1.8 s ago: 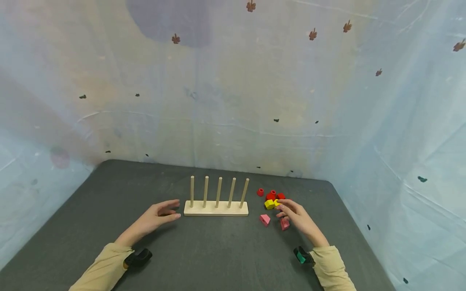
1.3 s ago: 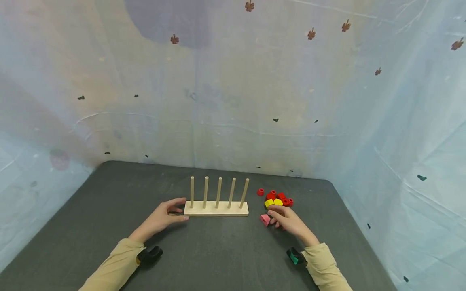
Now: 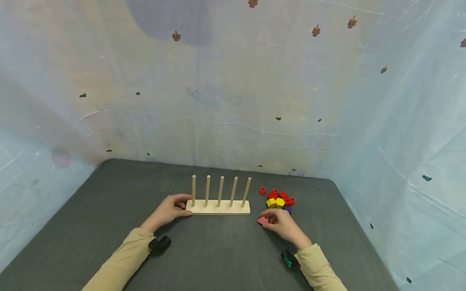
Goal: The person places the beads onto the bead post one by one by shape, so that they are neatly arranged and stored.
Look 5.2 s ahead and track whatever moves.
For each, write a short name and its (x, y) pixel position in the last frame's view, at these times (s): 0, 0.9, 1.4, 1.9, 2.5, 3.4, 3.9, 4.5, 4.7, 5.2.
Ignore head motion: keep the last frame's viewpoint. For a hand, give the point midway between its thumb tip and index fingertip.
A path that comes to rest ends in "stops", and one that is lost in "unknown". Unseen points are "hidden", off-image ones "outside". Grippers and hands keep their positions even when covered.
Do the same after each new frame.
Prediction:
pink trapezoid bead: (263, 221) (252, 168) (225, 164) (200, 173) (195, 175) (193, 183) (193, 198) (193, 204) stops
right hand: (259, 221) (249, 171) (222, 166) (197, 175) (190, 176) (192, 182) (192, 198) (193, 203) (194, 203) (207, 208)

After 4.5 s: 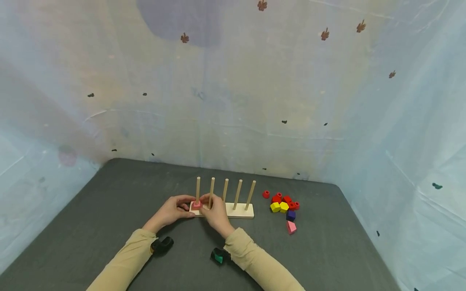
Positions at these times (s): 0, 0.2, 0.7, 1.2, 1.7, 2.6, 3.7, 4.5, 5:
pink trapezoid bead: (291, 227) (291, 227) (291, 227) (291, 227) (291, 227) (290, 226) (285, 228) (276, 204) (256, 181)
right hand: (197, 204) (197, 205) (211, 210) (246, 211) (285, 212) (292, 223) (283, 229) (276, 207) (255, 184)

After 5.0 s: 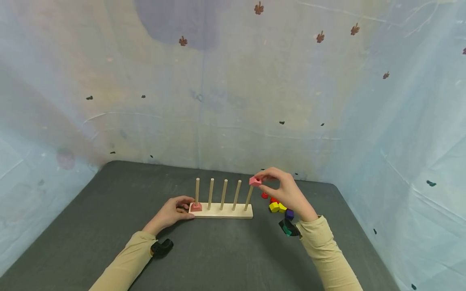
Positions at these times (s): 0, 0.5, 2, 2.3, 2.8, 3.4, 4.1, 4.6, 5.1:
pink trapezoid bead: (255, 181) (226, 173) (196, 175) (197, 176) (196, 185) (196, 193) (195, 203) stops
right hand: (254, 184) (225, 174) (193, 175) (194, 176) (195, 185) (196, 194) (196, 203) (200, 203) (214, 209)

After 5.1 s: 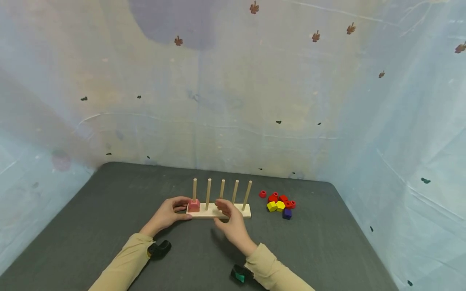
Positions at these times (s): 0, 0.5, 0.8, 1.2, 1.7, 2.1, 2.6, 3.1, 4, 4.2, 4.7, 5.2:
yellow hexagonal bead: (272, 207) (272, 207) (272, 207) (272, 207) (272, 207) (272, 207) (266, 211) (263, 212) (265, 193) (265, 182) (243, 165) (217, 172)
right hand: (212, 210) (249, 208) (269, 203) (279, 201) (275, 204) (270, 208) (265, 212) (259, 212) (263, 194) (262, 183) (241, 167) (214, 172)

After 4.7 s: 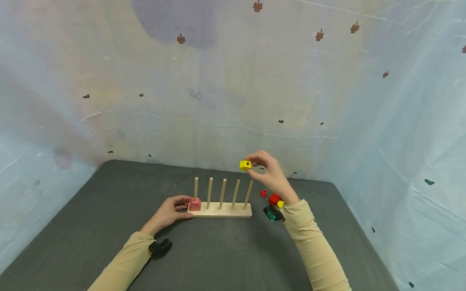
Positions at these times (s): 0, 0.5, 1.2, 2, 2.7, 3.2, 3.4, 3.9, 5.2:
yellow hexagonal bead: (245, 165) (219, 171) (211, 175) (210, 184) (209, 196) (208, 205) stops
right hand: (243, 166) (216, 172) (207, 176) (207, 183) (207, 195) (207, 202) (207, 204) (211, 205) (269, 196)

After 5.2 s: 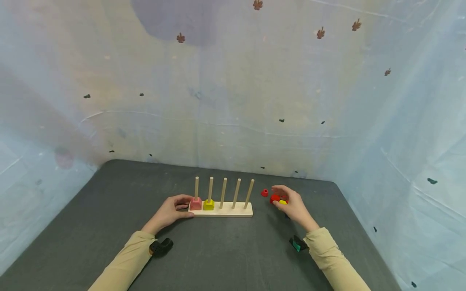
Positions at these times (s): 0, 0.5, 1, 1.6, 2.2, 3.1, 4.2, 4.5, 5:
red hexagonal bead: (275, 199) (275, 199) (275, 199) (273, 201) (273, 203) (262, 171) (215, 171) (211, 174) (211, 175)
right hand: (269, 196) (271, 196) (270, 198) (269, 202) (269, 203) (259, 171) (211, 173) (208, 175) (208, 175)

